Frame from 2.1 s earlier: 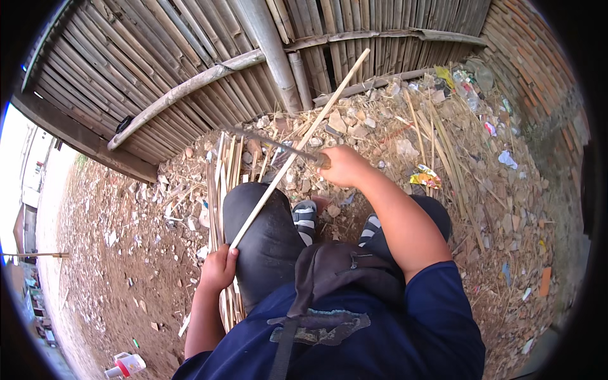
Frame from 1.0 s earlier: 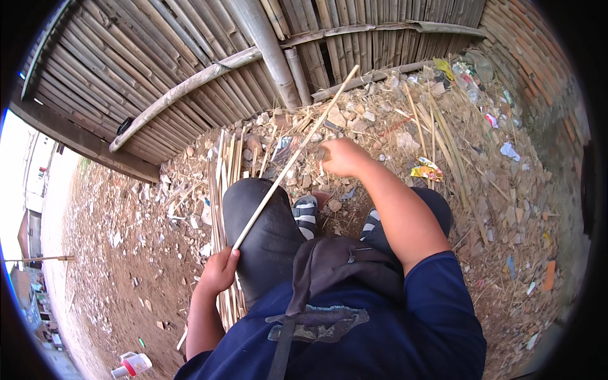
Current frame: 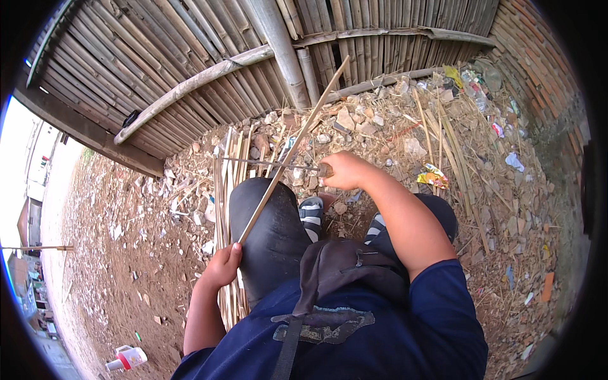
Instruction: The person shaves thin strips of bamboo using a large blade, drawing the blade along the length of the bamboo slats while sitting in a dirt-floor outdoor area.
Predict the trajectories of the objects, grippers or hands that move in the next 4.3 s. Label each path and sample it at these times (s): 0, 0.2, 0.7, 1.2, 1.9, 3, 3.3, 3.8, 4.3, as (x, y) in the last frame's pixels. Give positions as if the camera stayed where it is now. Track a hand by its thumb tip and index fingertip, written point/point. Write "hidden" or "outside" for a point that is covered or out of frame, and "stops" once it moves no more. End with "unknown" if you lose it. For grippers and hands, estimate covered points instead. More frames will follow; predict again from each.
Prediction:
machete with wooden handle: (277, 164) (274, 182) (274, 179) (274, 178) (268, 173) (293, 136) (298, 138) (283, 164) (296, 165)
thin bamboo strip: (293, 152) (295, 149) (298, 148) (297, 151) (295, 152) (304, 160) (303, 162) (305, 156) (307, 154)
right hand: (325, 182)/(325, 171) (325, 186)/(326, 177) (326, 184)/(326, 178) (325, 187)/(324, 177) (321, 185)/(318, 178) (335, 160)/(333, 155) (336, 160)/(335, 154) (331, 166)/(329, 159) (331, 176)/(329, 170)

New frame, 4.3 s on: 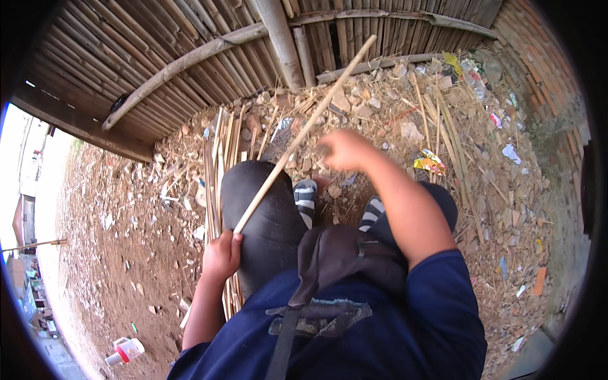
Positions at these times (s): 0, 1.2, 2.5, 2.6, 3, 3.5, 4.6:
machete with wooden handle: (290, 147) (397, 62) (514, 180) (502, 211) (451, 254) (471, 213) (445, 202)
thin bamboo strip: (302, 135) (214, 181) hidden hidden hidden hidden hidden
left hand: (239, 237)/(231, 246) (218, 260)/(214, 265) (231, 259)/(213, 257) (231, 260)/(212, 260) (222, 260)/(201, 259) (218, 243)/(199, 243) (230, 242)/(216, 243)
right hand: (327, 159)/(324, 152) (380, 102)/(386, 105) (482, 206)/(487, 214) (477, 228)/(481, 236) (440, 271)/(441, 273) (465, 231)/(467, 233) (436, 229)/(441, 226)

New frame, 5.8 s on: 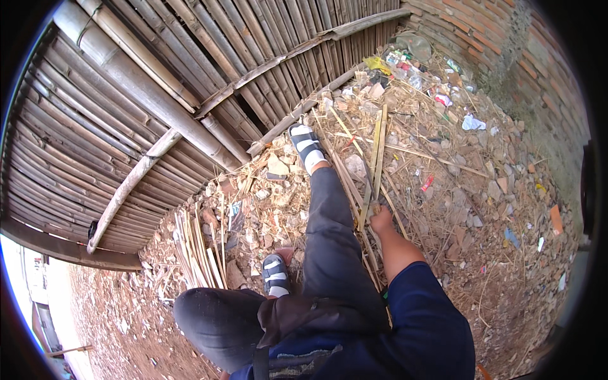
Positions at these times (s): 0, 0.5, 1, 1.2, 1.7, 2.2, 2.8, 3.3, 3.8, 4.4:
machete with wooden handle: (371, 180) (422, 180) (348, 202) (255, 245) (202, 246) (177, 171) (213, 229) (210, 254) (209, 257) (213, 254)
wide flat bamboo slat: (380, 152) (393, 173) (260, 222) (217, 293) (208, 333) (201, 301) (196, 270) (204, 269) (203, 272) (200, 276)
left hand: (228, 327)/(225, 329) (203, 308)/(199, 305) (192, 300)/(157, 282) (182, 315)/(145, 296) (185, 337)/(171, 326) (204, 332)/(199, 327) (204, 323)/(214, 329) (200, 321)/(209, 328) (199, 322)/(206, 330) (208, 327)/(200, 326)
right hand: (371, 219)/(377, 210) (408, 226)/(414, 218) (376, 288)/(377, 264) (331, 323)/(323, 297) (278, 321)/(271, 286) (232, 238)/(239, 218) (256, 240)/(254, 221) (258, 250)/(252, 235) (247, 257)/(249, 236) (255, 250)/(253, 234)

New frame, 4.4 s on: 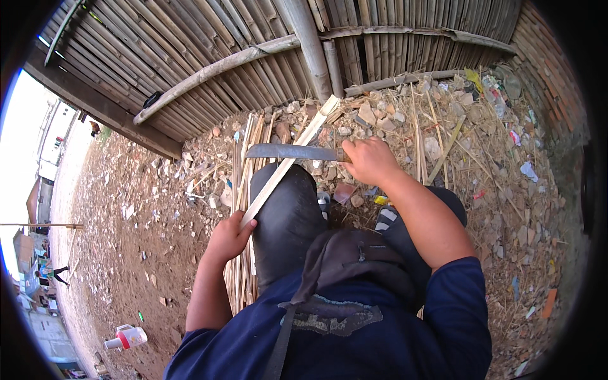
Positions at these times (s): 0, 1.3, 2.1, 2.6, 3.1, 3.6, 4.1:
machete with wooden handle: (302, 152) (325, 128) (327, 126) (311, 155) (327, 123) (331, 125) (302, 166)
wide flat bamboo slat: (287, 163) (290, 164) (293, 173) (297, 172) (292, 171) (297, 172) (297, 173)
left hand: (255, 223)/(243, 221) (233, 234)/(229, 244) (245, 241)/(229, 245) (245, 241)/(232, 247) (239, 240)/(229, 244) (239, 239)/(230, 242) (238, 241)/(231, 237)
right hand: (345, 165)/(351, 150) (371, 150)/(376, 140) (374, 150)/(376, 139) (363, 159)/(361, 152) (375, 149)/(376, 139) (379, 144)/(380, 136) (356, 166)/(353, 158)

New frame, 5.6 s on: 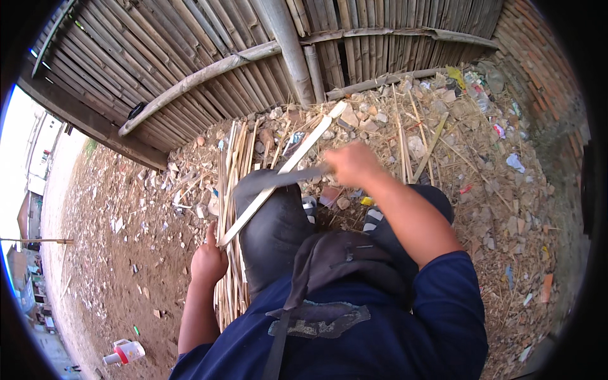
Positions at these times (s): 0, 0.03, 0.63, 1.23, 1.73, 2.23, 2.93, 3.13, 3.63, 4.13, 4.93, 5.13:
machete with wooden handle: (288, 178) (301, 154) (301, 146) (320, 123) (312, 136) (321, 121) (297, 157) (301, 157) (332, 116) (290, 175) (335, 117) (318, 119)
wide flat bamboo slat: (283, 173) (280, 173) (280, 168) (290, 176) (291, 172) (287, 171) (288, 171) (284, 171) (287, 169) (287, 169) (282, 162) (277, 162)
left hand: (218, 250)/(212, 224) (217, 250)/(210, 224) (216, 247)/(209, 219) (220, 249)/(215, 220) (221, 248)/(219, 222) (222, 248)/(223, 228) (221, 246)/(222, 230) (220, 249)/(221, 235) (221, 246)/(223, 231) (225, 245)/(220, 240) (218, 243)/(216, 231) (215, 245)/(214, 232)
right hand: (342, 160)/(343, 158) (352, 152)/(352, 149) (351, 158)/(347, 152) (367, 148)/(366, 140) (357, 157)/(355, 151) (370, 144)/(371, 134) (351, 162)/(346, 157) (360, 151)/(355, 146) (362, 151)/(366, 144) (344, 174)/(340, 169) (355, 154)/(357, 145) (358, 150)/(358, 142)

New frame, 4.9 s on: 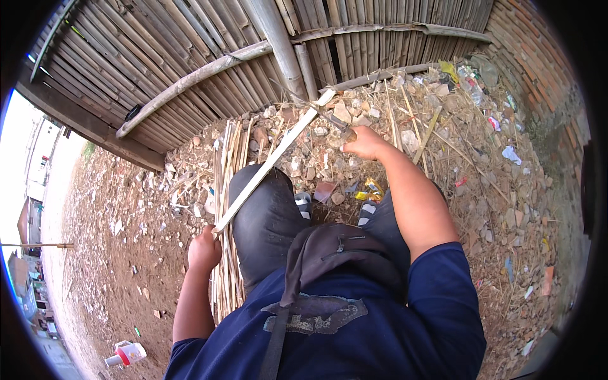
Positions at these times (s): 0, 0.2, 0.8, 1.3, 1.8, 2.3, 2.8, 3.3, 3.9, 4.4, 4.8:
machete with wooden handle: (323, 113) (306, 115) (300, 133) (297, 136) (303, 123) (303, 119) (310, 125) (306, 116) (283, 151) (281, 155) (275, 177)
wide flat bamboo slat: (273, 160) (268, 160) (265, 176) (264, 176) (266, 170) (264, 165) (271, 173) (270, 168) (270, 171) (275, 170) (272, 166)
left hand: (212, 241)/(211, 229) (209, 243)/(208, 230) (199, 253)/(200, 241) (198, 255)/(198, 243) (203, 256)/(204, 242) (207, 254)/(208, 244) (208, 256)/(211, 244) (225, 254)/(218, 247) (235, 257)/(230, 249) (225, 242)/(214, 235) (222, 243)/(218, 239)
right hand: (344, 148)/(346, 139) (346, 144)/(346, 136) (349, 146)/(347, 138) (341, 156)/(339, 148) (348, 144)/(346, 136) (337, 148)/(338, 141) (351, 147)/(348, 140) (349, 141)/(347, 128) (335, 156)/(334, 149) (335, 159)/(332, 151) (331, 170)/(327, 162)

